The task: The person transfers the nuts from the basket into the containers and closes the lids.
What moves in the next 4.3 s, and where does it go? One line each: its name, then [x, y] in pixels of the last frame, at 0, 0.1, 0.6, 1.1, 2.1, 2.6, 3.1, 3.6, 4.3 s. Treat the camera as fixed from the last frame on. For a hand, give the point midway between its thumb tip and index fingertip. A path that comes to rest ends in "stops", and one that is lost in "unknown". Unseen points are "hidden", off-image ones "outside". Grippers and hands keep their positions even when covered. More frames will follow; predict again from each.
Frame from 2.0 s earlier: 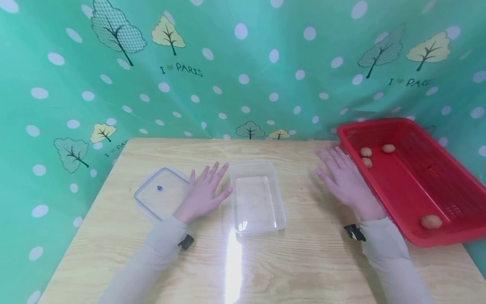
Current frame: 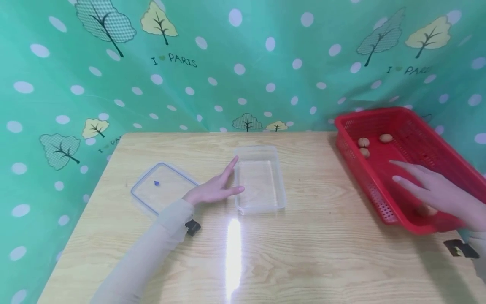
walnut: [427, 210] [427, 210] [427, 210] [422, 208] [413, 204] [410, 184] [402, 178] [389, 179] [372, 176]
right hand: [392, 180] [398, 183] [411, 198] unknown

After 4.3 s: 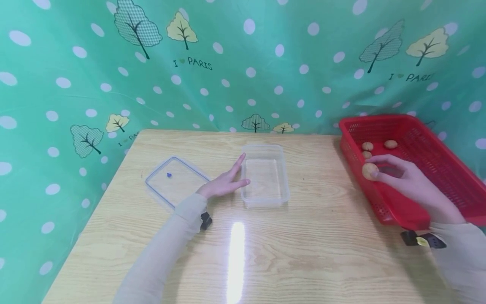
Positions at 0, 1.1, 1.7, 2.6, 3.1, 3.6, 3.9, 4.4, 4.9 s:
walnut: [370, 171] [312, 172] [284, 173] [256, 190] stops
right hand: [369, 168] [309, 170] [280, 172] [249, 190] [246, 190] [250, 178] [262, 171] [276, 170] [290, 154]

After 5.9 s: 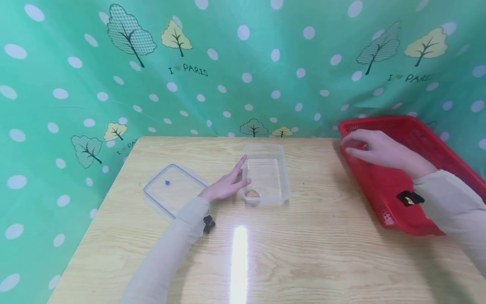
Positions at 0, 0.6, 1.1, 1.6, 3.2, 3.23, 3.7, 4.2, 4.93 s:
walnut: hidden hidden hidden hidden [380, 180] [380, 180] [383, 179] [382, 173] [378, 165]
right hand: [345, 150] [370, 151] unknown

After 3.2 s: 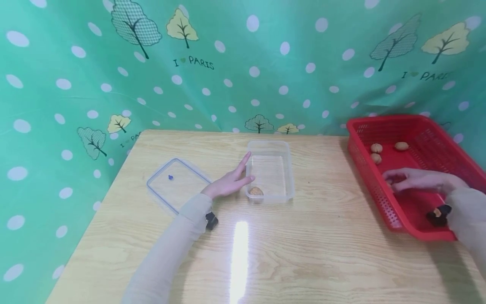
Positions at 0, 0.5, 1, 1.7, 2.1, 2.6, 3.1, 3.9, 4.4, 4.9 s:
walnut: [390, 182] [393, 181] [392, 175] [389, 166] [379, 164] [364, 162] [341, 166] [318, 177] [306, 180] [294, 178]
right hand: [387, 188] [392, 182] [393, 174] [391, 164] [379, 165] [364, 165] [340, 166] [315, 177] [304, 181] [291, 179]

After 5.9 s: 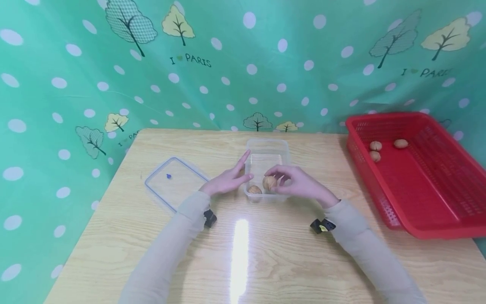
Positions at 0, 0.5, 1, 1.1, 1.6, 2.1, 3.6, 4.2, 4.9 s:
walnut: [270, 183] [267, 187] [267, 191] stops
right hand: [267, 185] [264, 187] [263, 190] [263, 190] [267, 180] [279, 174] [351, 139] [361, 141] [370, 142]

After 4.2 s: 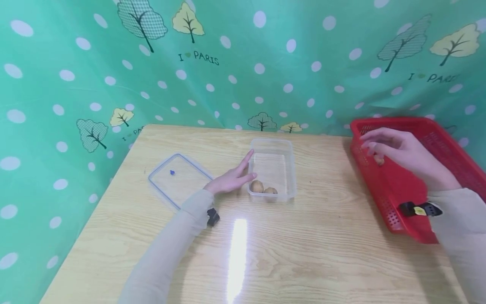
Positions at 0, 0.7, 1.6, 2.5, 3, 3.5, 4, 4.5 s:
walnut: [379, 159] [379, 159] [379, 159] [379, 159] [379, 159] [380, 159] [380, 159] [386, 149]
right hand: [366, 143] [375, 145] [377, 153] [376, 156] unknown

